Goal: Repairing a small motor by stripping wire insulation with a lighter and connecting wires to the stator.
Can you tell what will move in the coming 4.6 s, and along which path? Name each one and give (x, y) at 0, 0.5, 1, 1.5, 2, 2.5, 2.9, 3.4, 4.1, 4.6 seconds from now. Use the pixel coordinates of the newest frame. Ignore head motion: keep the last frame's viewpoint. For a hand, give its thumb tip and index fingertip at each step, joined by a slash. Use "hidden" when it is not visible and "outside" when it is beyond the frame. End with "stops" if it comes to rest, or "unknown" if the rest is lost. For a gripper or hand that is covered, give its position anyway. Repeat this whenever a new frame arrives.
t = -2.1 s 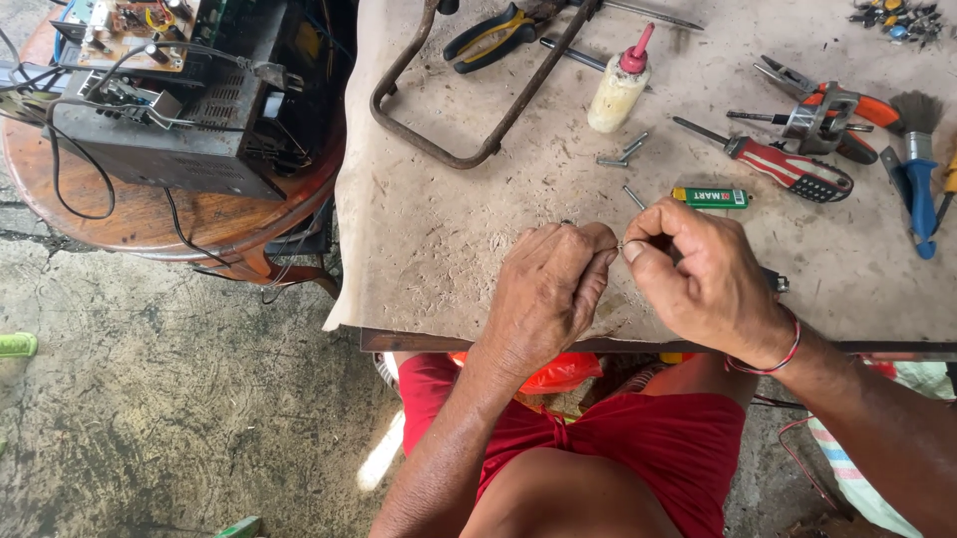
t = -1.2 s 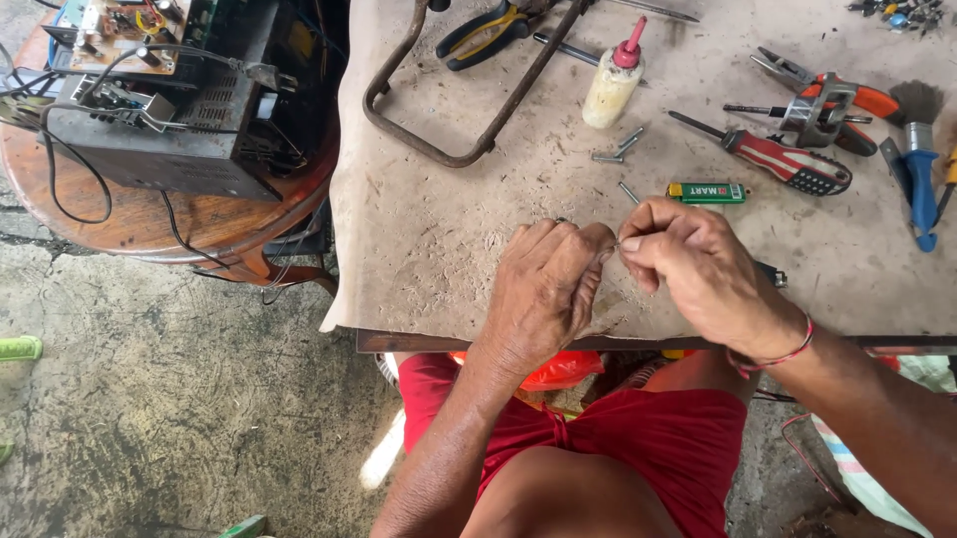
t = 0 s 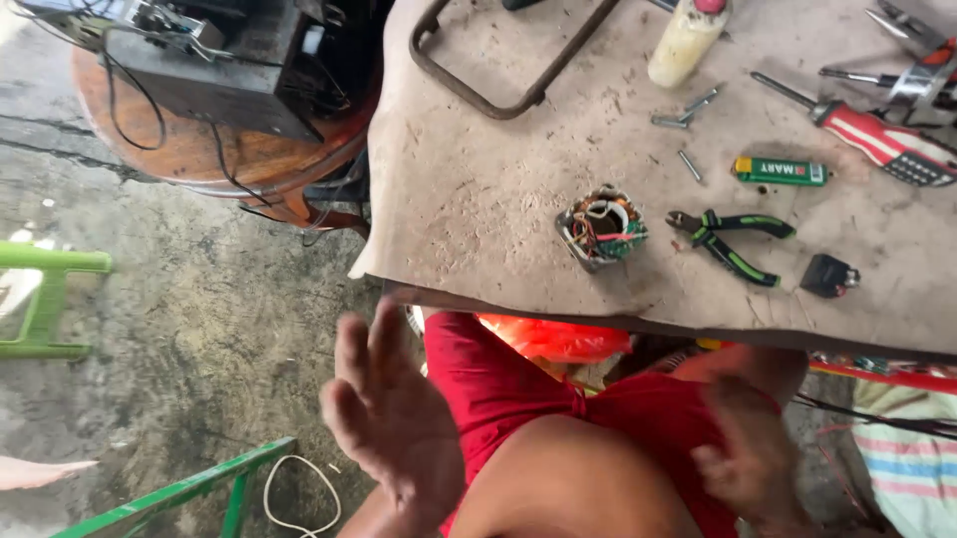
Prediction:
small motor stator with green circuit board and wires: (603, 229) (603, 229) (603, 229) (603, 229) (607, 223) (608, 198) stops
left hand: (393, 523)/(331, 391) (394, 311)/(394, 294) (345, 336)/(346, 318) (560, 265)/(569, 180) (605, 261)/(595, 212) (641, 278)/(644, 227) (643, 246)/(647, 221) (643, 245)/(644, 228) (636, 243)/(635, 230) (640, 245)/(643, 228)
right hand: (703, 448)/(714, 390) (812, 350)/(780, 358) (811, 413)/(809, 388) (627, 273)/(620, 247) (649, 276)/(647, 269) (694, 255)/(683, 254) (674, 259)/(689, 245) (686, 240)/(711, 240) (689, 264)/(698, 237) (678, 246)/(688, 238)

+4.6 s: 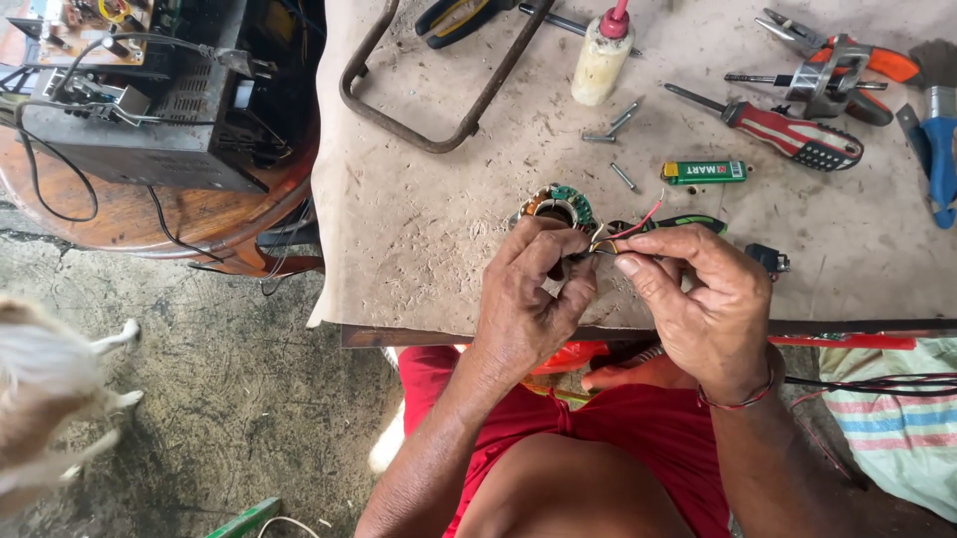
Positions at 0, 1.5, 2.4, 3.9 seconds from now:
green lighter with yellow top: (704, 172) (704, 172) (686, 178) (687, 251)
left hand: (587, 260)/(587, 243) (616, 262)/(621, 238) (612, 250)/(612, 239) (607, 233)/(603, 221)
right hand: (624, 255)/(631, 247) (645, 255)/(642, 246) (693, 205)/(681, 170) (656, 243)/(651, 220)

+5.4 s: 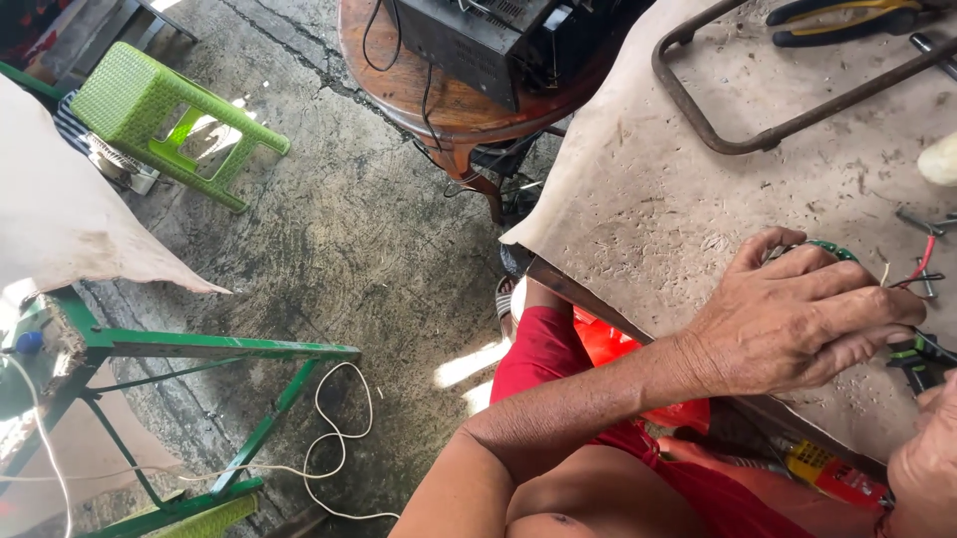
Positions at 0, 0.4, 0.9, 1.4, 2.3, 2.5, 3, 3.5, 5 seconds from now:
small motor stator with green circuit board and wires: (819, 254) (836, 264) (858, 273) (857, 271) (851, 265) (852, 267) (854, 268) stops
green lighter with yellow top: hidden outside (946, 384) (926, 362) (905, 355) (905, 355) (910, 355) (917, 356) outside
left hand: (889, 331)/(915, 300) (896, 344)/(908, 322) (903, 334)/(903, 326) (901, 332)/(896, 325) (895, 329)/(892, 322) (891, 330)/(888, 322) (891, 333)/(892, 323) (890, 335)/(894, 326) (904, 340)/(908, 323)
right hand: (946, 366)/(924, 369) outside outside/(884, 356) outside/(858, 344) (940, 332)/(847, 333) (942, 331)/(845, 332) (946, 328)/(849, 330) outside/(853, 330) outside

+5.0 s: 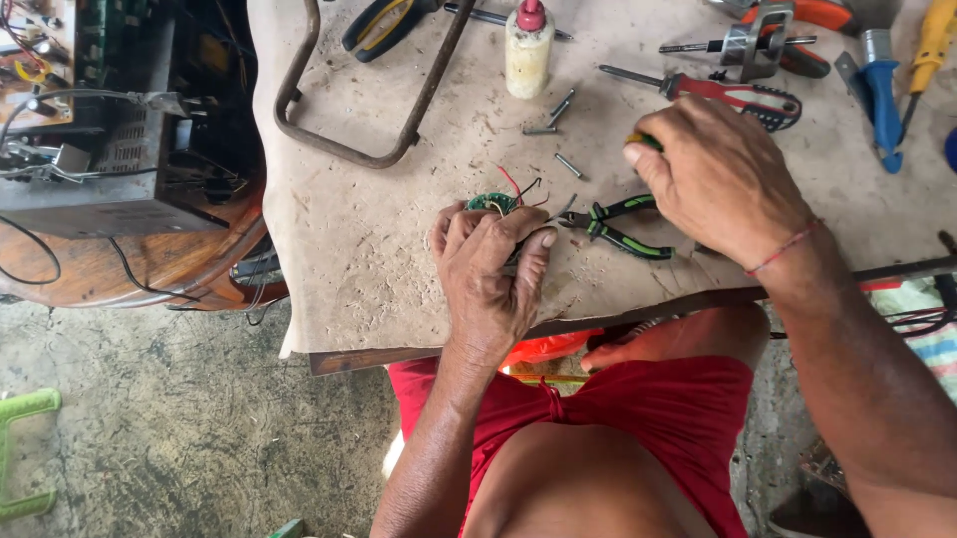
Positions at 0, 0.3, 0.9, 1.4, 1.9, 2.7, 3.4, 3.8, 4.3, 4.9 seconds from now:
small motor stator with green circuit board and wires: (492, 209) (486, 209) (485, 205) (482, 206) (484, 204) (472, 205) (474, 209) (482, 233) (487, 221) (489, 230)
green and black wire cutters: (613, 226) (594, 238) (579, 234) (566, 224) (559, 222) (578, 214) (594, 231) stops
green lighter with yellow top: (646, 143) (669, 161) stops
left hand: (550, 233)/(544, 219) (554, 229)/(546, 209) (536, 219)/(530, 218) (532, 219)/(537, 202) (533, 220)/(535, 220) (511, 220)/(520, 231) (516, 226)/(525, 221) (513, 256)/(472, 213) (517, 254)/(492, 220) (527, 228)/(505, 217)
right hand: (635, 152)/(647, 140) (591, 266)/(594, 206) (578, 235)/(573, 193) (571, 228)/(568, 188) (559, 226)/(559, 191) (588, 237)/(588, 193) (582, 183)/(570, 198) (625, 245)/(614, 229) (622, 395)/(637, 387) (569, 217)/(563, 197)

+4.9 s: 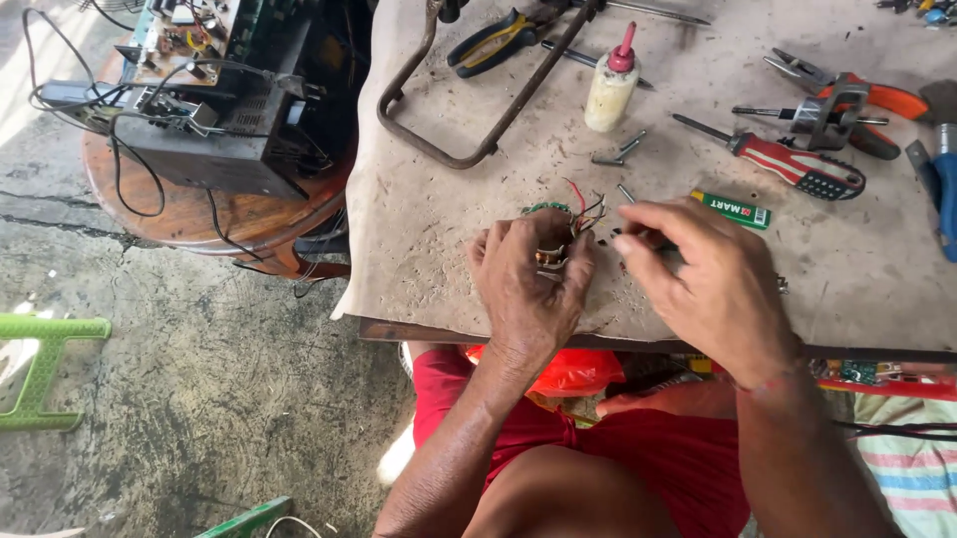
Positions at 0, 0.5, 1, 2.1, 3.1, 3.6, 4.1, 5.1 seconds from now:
green lighter with yellow top: (733, 209) (733, 209) (733, 209) (733, 209) (709, 205) (640, 281) (618, 269) (614, 278)
left hand: (585, 239)/(567, 226) (570, 247)/(598, 214) (577, 239)/(579, 222) (578, 234)/(574, 230) (596, 252)/(587, 255) stops
right hand: (625, 235)/(623, 217) (618, 233)/(616, 226) (619, 224)/(611, 224) (596, 232)/(594, 234) (707, 222)/(701, 183) (642, 294)/(627, 274) (640, 249)/(594, 270) (636, 258)/(599, 264)

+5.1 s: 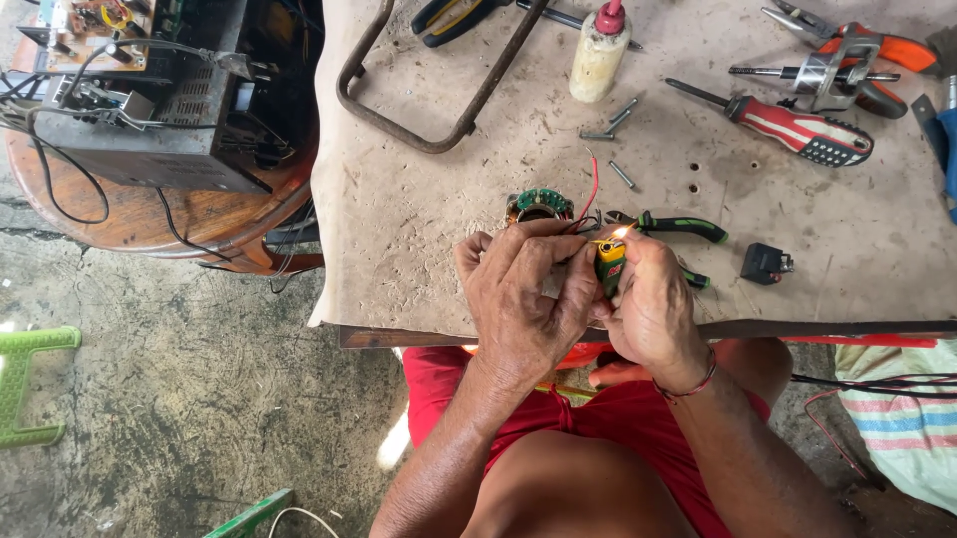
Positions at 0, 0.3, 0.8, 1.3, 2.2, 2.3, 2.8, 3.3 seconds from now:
green and black wire cutters: (668, 235) (668, 235) (668, 235) (668, 235) (645, 227) (659, 238) (621, 260) (616, 255)
green lighter with yellow top: (610, 263) (611, 261) (611, 263) (612, 264) (708, 181) stops
right hand: (633, 241)/(594, 249) (650, 244)/(619, 260) (643, 243)/(599, 271) (636, 234)/(598, 245) (648, 257)/(648, 203) (655, 258)/(660, 203) (625, 270)/(615, 217) (619, 266)/(612, 216)

